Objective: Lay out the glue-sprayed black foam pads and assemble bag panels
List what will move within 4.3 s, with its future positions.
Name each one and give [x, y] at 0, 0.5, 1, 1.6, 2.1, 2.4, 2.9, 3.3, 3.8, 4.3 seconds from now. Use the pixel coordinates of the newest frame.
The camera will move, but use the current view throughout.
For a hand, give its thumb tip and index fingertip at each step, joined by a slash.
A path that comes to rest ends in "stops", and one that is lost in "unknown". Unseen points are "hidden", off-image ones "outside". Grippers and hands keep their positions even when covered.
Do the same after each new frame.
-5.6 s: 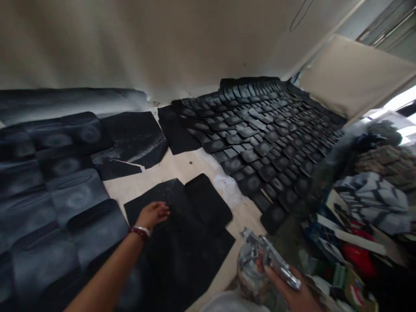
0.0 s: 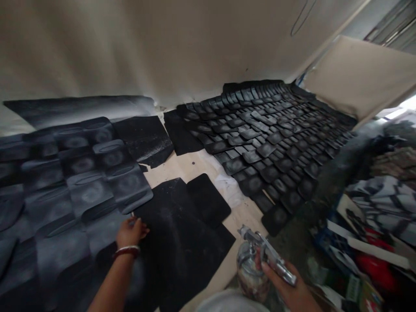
metal spray gun with cup: [258, 260] [279, 263] [275, 268] [275, 268] [266, 277] [273, 286] [271, 285] [269, 284] [268, 282] [274, 289]
black foam pad: [208, 199] [208, 199] [208, 199] [209, 200] [187, 211] [209, 214] [170, 223] [144, 222] [149, 219] [149, 219]
left hand: [143, 219]/[137, 218] [214, 229]/[212, 227] [214, 228]/[212, 227] [215, 220]/[210, 215] [184, 237]/[179, 228] [206, 241]/[201, 233] [163, 250]/[156, 240] [139, 251]/[130, 247] [186, 248]/[185, 248] [205, 240]/[204, 237]
right hand: [266, 266]/[264, 260] [287, 267]/[280, 255] [284, 270]/[276, 256] [285, 272]/[274, 263] [274, 280]/[265, 268] [282, 294]/[275, 283] unknown

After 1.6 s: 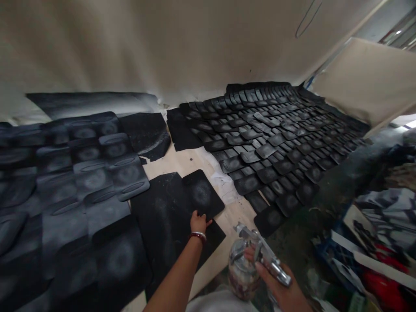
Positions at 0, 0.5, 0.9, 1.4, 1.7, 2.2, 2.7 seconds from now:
metal spray gun with cup: [251, 260] [242, 268] [246, 277] [245, 276] [245, 275] [244, 274] [249, 282]
black foam pad: [202, 195] [179, 204] [200, 208] [160, 213] [136, 209] [141, 206] [141, 206]
left hand: [205, 214]/[201, 210] [173, 227]/[169, 218] [193, 232]/[190, 225] [151, 236]/[146, 226] [129, 236]/[122, 231] [173, 237]/[173, 237] [193, 232]/[193, 229]
right hand: [260, 264]/[252, 256] [248, 271]/[243, 260] [253, 284]/[249, 275] unknown

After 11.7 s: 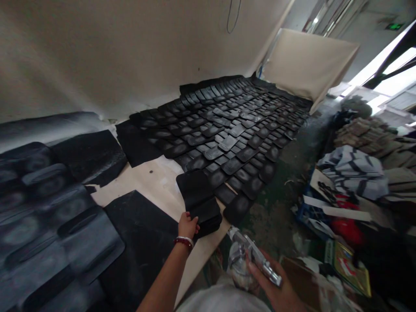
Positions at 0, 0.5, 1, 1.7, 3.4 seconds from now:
metal spray gun with cup: hidden [252, 259] [252, 253] [268, 245] [260, 232]
left hand: [196, 216]/[191, 213] [196, 217]/[192, 214] [197, 216]/[192, 214] [197, 212]/[195, 211] [187, 215]/[180, 204]

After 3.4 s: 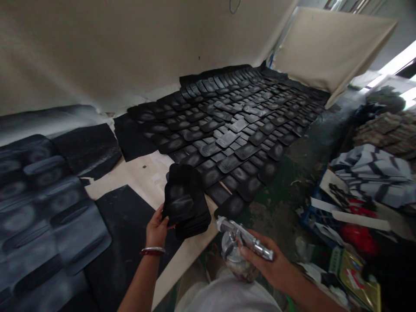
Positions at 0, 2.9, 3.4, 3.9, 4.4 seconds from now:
metal spray gun with cup: [239, 247] [218, 260] [248, 280] [237, 277] [233, 273]
black foam pad: [181, 196] [52, 141] stops
black foam pad: hidden [182, 200] [188, 199] [189, 204] [187, 204]
left hand: [169, 217]/[163, 204] [160, 217]/[160, 219] [177, 220]/[172, 221] [182, 233]/[180, 230] [182, 233]/[180, 228]
right hand: [244, 248]/[244, 235] [228, 275]/[230, 271] [256, 294]/[252, 275] [244, 290]/[245, 270] [239, 284]/[241, 265]

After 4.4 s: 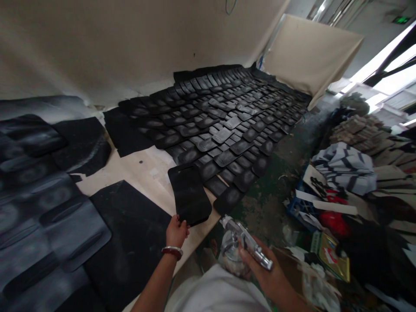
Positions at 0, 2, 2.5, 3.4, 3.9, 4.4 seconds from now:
metal spray gun with cup: [239, 246] hidden hidden [240, 236] [260, 255] [247, 274]
black foam pad: [190, 194] [142, 193] [116, 180] [72, 159] stops
left hand: [186, 221]/[183, 217] [129, 213]/[132, 201] unknown

